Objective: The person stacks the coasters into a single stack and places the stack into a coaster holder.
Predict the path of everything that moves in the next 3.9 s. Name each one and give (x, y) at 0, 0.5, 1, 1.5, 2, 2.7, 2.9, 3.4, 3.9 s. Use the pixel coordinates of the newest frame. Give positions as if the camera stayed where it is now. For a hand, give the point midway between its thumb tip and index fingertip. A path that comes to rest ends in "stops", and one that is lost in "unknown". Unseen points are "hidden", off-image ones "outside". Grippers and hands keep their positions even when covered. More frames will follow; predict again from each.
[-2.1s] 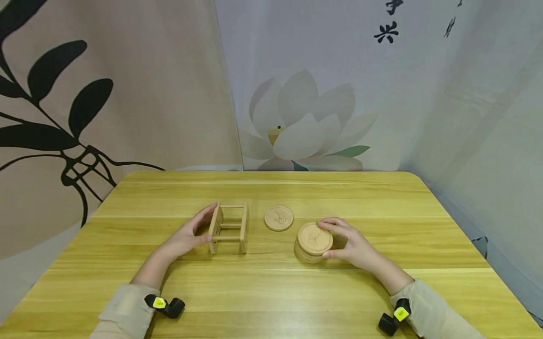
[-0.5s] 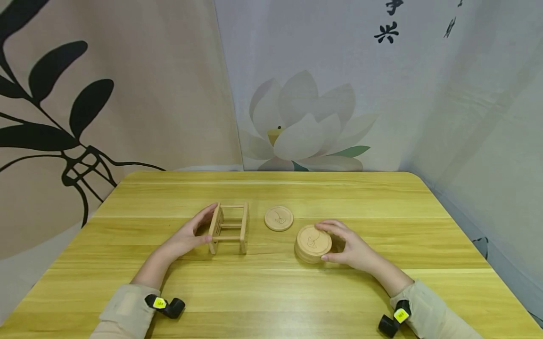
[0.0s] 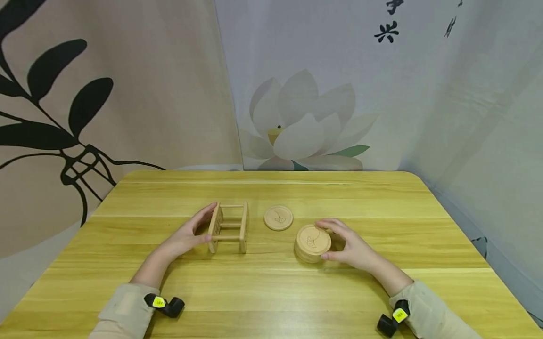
right hand: (314, 239) (312, 234) (311, 228) (312, 214) (303, 202) (285, 205) (284, 207) (283, 211) (279, 215)

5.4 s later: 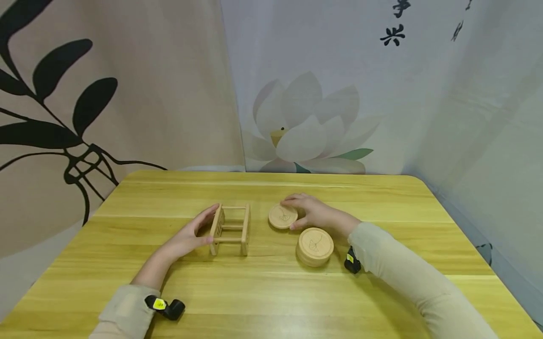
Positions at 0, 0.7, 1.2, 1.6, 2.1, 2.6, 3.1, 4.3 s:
round wooden coaster: (283, 216) (293, 203) (304, 206) (310, 214) (316, 222) (319, 234) (318, 238) (317, 241)
right hand: (280, 215) (290, 205) (301, 207) (308, 215) (315, 224) (317, 234) (316, 239) (314, 242)

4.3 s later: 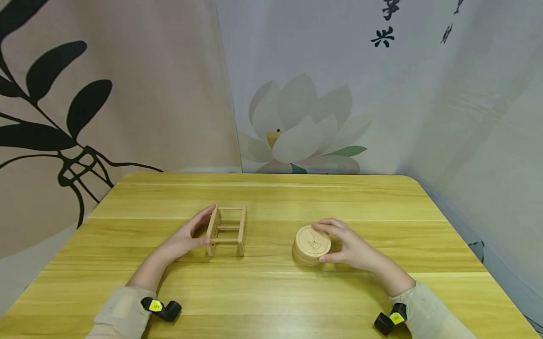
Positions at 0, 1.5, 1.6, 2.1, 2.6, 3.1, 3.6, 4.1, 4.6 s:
left hand: (209, 220) (219, 213) (223, 213) (257, 228) (286, 234) (297, 234) (302, 234) (305, 236) (308, 237)

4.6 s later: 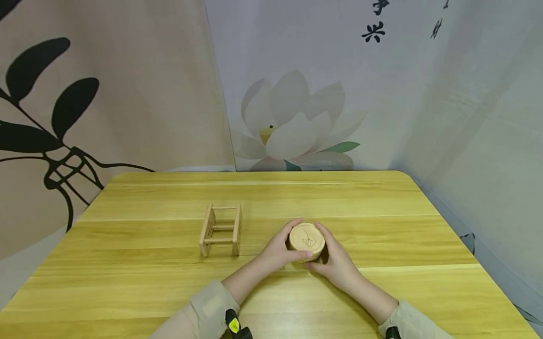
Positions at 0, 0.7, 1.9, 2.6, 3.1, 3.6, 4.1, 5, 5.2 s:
left hand: (302, 234) (303, 234) (302, 232) (300, 229) (299, 223) (303, 225) (303, 230) stops
right hand: (306, 243) (305, 243) (305, 242) (306, 239) (307, 233) (310, 231) (307, 235) stops

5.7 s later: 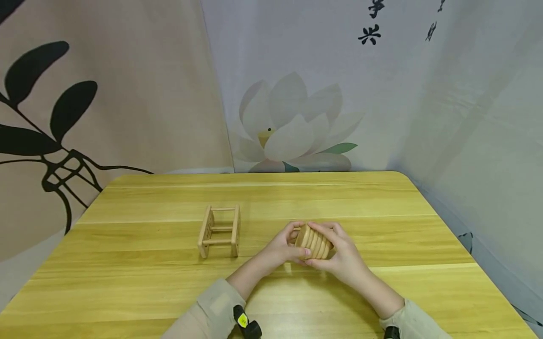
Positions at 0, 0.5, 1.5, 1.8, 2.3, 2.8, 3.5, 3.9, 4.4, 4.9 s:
round wooden coaster: (303, 238) (301, 239) (296, 240) (295, 241) (294, 243) (294, 245) (290, 245) (287, 244) (273, 238) (258, 232)
stack of round wooden coasters: (313, 242) (312, 242) (308, 243) (307, 244) (307, 247) (307, 248) (304, 248) (301, 247) (287, 241) (273, 234)
left hand: (305, 237) (303, 236) (301, 237) (300, 238) (299, 239) (299, 241) (297, 242) (295, 240) (281, 234) (266, 227)
right hand: (303, 243) (303, 242) (305, 244) (304, 247) (303, 248) (303, 249) (300, 247) (295, 248) (283, 242) (267, 238)

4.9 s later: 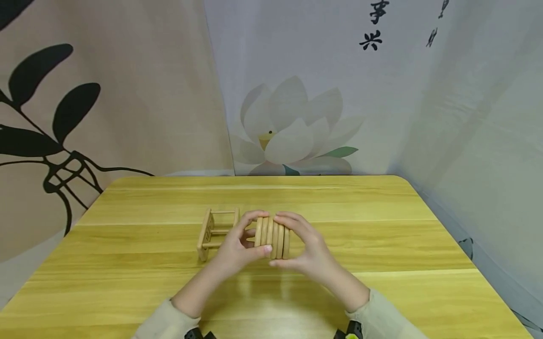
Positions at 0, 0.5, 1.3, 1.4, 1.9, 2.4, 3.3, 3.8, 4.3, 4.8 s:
round wooden coaster: (258, 235) (246, 233) (231, 221) (230, 221) (219, 215) (208, 211) (204, 213) stops
stack of round wooden coasters: (272, 237) (261, 234) (246, 223) (244, 222) (233, 216) (223, 213) (218, 215) (217, 215) (217, 218) (218, 220)
left hand: (266, 231) (255, 228) (240, 217) (238, 216) (228, 210) (216, 206) (211, 207) (210, 208) (210, 210) (211, 212)
right hand: (267, 242) (254, 239) (239, 228) (238, 228) (227, 222) (216, 216) (210, 217) (209, 217) stops

